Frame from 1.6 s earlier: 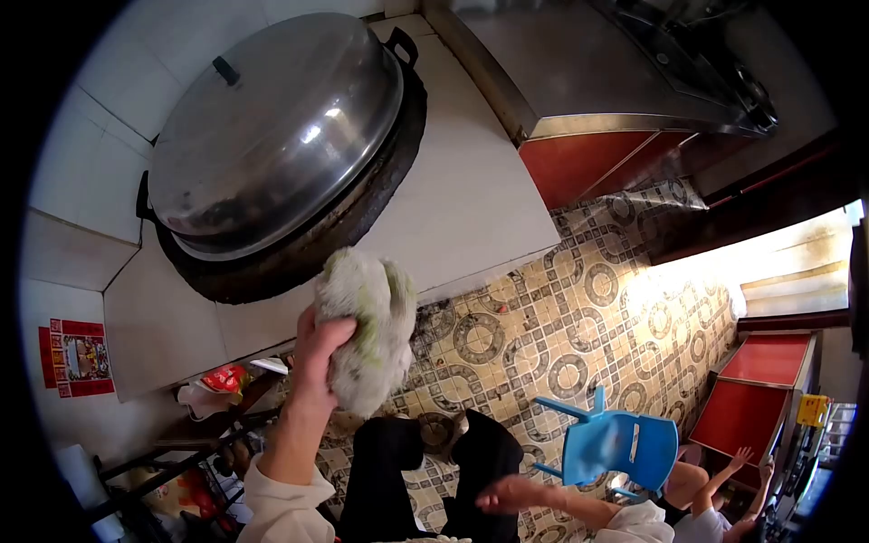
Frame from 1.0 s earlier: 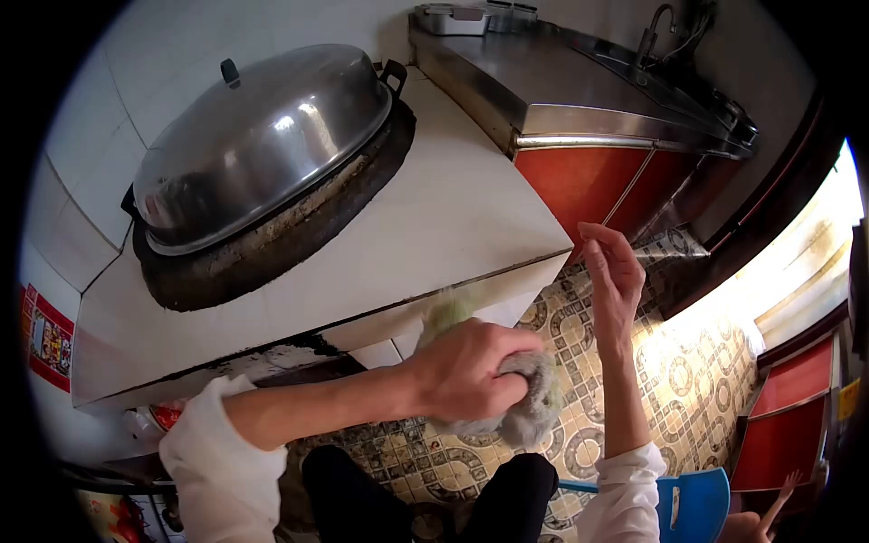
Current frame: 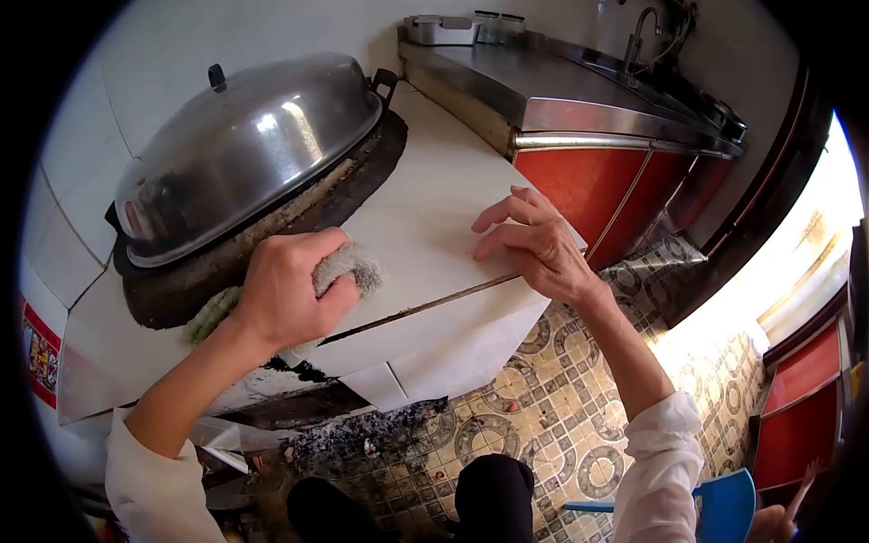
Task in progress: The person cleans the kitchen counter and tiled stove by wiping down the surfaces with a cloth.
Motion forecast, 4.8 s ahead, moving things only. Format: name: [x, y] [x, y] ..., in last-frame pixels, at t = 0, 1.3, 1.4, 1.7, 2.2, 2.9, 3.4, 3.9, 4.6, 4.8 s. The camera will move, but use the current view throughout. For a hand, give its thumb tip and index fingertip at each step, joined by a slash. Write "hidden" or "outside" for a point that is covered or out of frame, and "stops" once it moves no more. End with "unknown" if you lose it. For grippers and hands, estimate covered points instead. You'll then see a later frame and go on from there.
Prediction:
grey-green cleaning cloth: [319, 285] [328, 269] [330, 270] [333, 265] stops
left hand: [346, 274]/[343, 260] [339, 260]/[351, 243] [340, 259]/[351, 242] [344, 259]/[352, 242] [345, 257]/[352, 243] [347, 257]/[354, 243] [346, 257]/[353, 243] [344, 258]/[353, 242] [344, 254]/[352, 242] [341, 252]/[349, 232]
right hand: [518, 255]/[487, 254] [478, 252]/[470, 222] [474, 250]/[472, 225] [474, 252]/[477, 229] [475, 250]/[470, 228] [475, 251]/[467, 227] [470, 253]/[464, 225] [470, 251]/[465, 231] [472, 244]/[461, 226] [487, 209]/[476, 200]

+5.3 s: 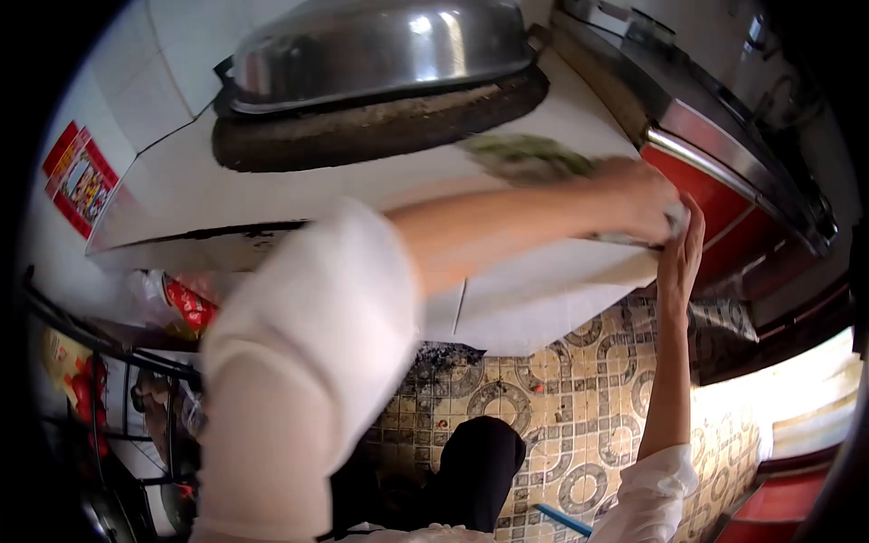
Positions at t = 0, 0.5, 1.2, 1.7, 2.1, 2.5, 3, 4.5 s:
grey-green cleaning cloth: [557, 166] [409, 175] [157, 300] [185, 259] [126, 268] [140, 275] [134, 274] [134, 283]
left hand: [650, 228]/[656, 212] [517, 211]/[508, 178] [123, 290]/[125, 281] [207, 270]/[179, 247] [112, 255]/[104, 257] [121, 256]/[115, 259] [113, 264]/[117, 265] [132, 270]/[125, 270]
right hand: [686, 212]/[684, 194] [629, 160]/[649, 141] [638, 174]/[646, 165] [516, 152]/[521, 137] [462, 152]/[473, 140] [173, 253]/[157, 215] [180, 271]/[145, 225] unknown

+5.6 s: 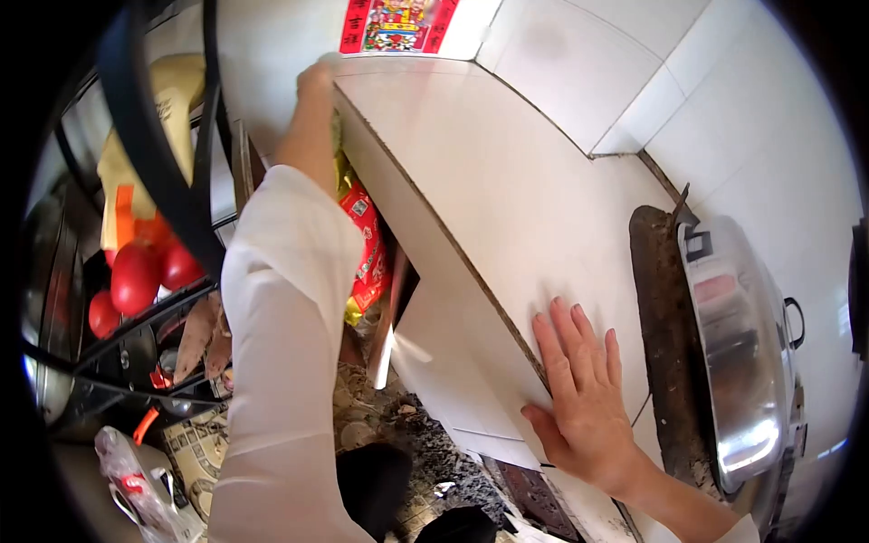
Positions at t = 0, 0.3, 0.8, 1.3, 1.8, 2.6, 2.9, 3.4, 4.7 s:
grey-green cleaning cloth: [334, 115] [330, 121] [330, 133] [323, 124] [330, 137] [345, 142] [342, 160] [338, 128] [353, 176]
left hand: [328, 66]/[329, 67] [316, 81]/[310, 91] [318, 90]/[316, 83] [315, 97]/[310, 86] [315, 100]/[310, 97] [330, 111]/[329, 107] [340, 130]/[338, 116] [333, 111]/[335, 105] [335, 127]/[323, 136]

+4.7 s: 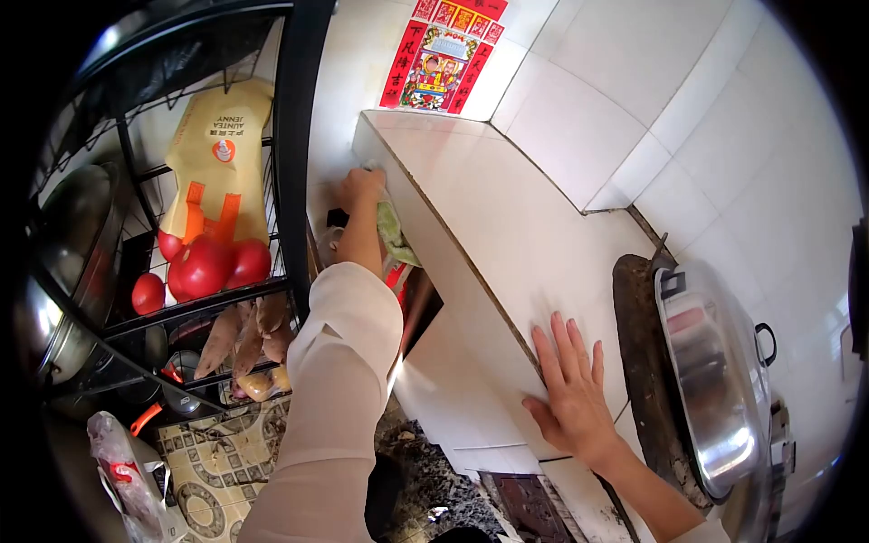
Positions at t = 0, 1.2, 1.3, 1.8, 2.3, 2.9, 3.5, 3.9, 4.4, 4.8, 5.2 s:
grey-green cleaning cloth: [386, 217] [514, 399] [505, 391] [479, 427] [417, 319] [403, 197] [389, 178] [361, 150] [364, 171] stops
left hand: [375, 173]/[362, 179] [537, 324]/[572, 337] [529, 349]/[567, 341] [441, 447]/[469, 415] [401, 292]/[421, 286] [421, 185]/[404, 173] [407, 170]/[410, 174] [370, 146]/[369, 155] [356, 142]/[350, 147] stops
right hand: [534, 402]/[541, 331] [539, 411]/[549, 359] [550, 397]/[543, 369] [564, 367]/[558, 361] [491, 423]/[501, 369] [523, 397]/[515, 322] stops

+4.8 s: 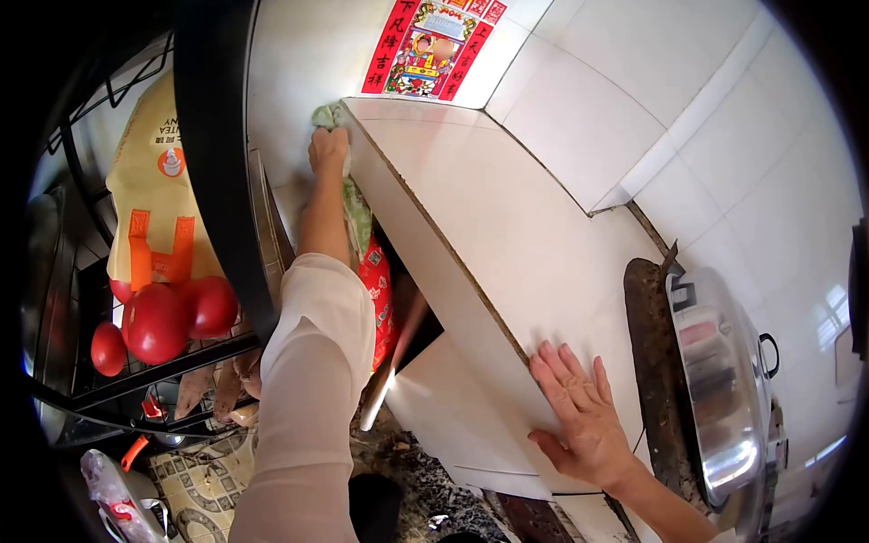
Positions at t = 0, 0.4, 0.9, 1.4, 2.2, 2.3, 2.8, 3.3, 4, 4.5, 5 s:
grey-green cleaning cloth: [345, 166] [343, 169] [342, 162] [342, 153] [346, 160] [346, 160] [350, 171] [394, 233] [491, 408] [432, 399] [439, 357]
left hand: [337, 131]/[328, 134] [332, 132]/[331, 136] [329, 118]/[329, 123] [332, 110]/[324, 115] [341, 119]/[331, 121] [340, 115]/[333, 115] [354, 149]/[343, 153] [401, 184]/[385, 184] [490, 443]/[483, 442] [452, 347]/[432, 319] [445, 360]/[451, 326]

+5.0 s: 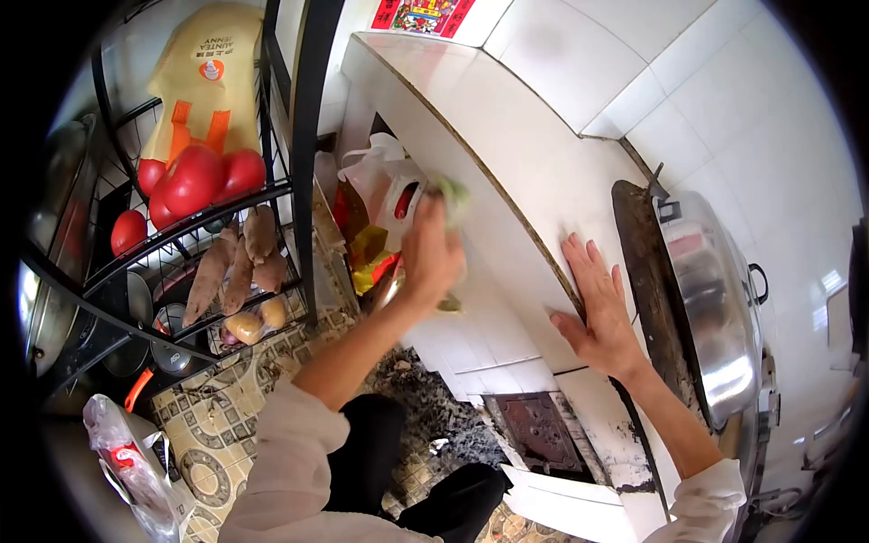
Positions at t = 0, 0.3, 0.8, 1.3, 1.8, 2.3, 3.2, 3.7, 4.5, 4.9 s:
grey-green cleaning cloth: [443, 231] [418, 209] [418, 208] [407, 172] [452, 222] [483, 277] [491, 321] [484, 209] [420, 142] [384, 121]
left hand: [448, 235]/[453, 201] [426, 195]/[425, 168] [427, 207]/[424, 186] [422, 169]/[402, 136] [465, 234]/[477, 192] [487, 287]/[518, 271] [504, 336]/[510, 300] [515, 239]/[485, 187] [411, 95]/[395, 89] [373, 61]/[355, 59]

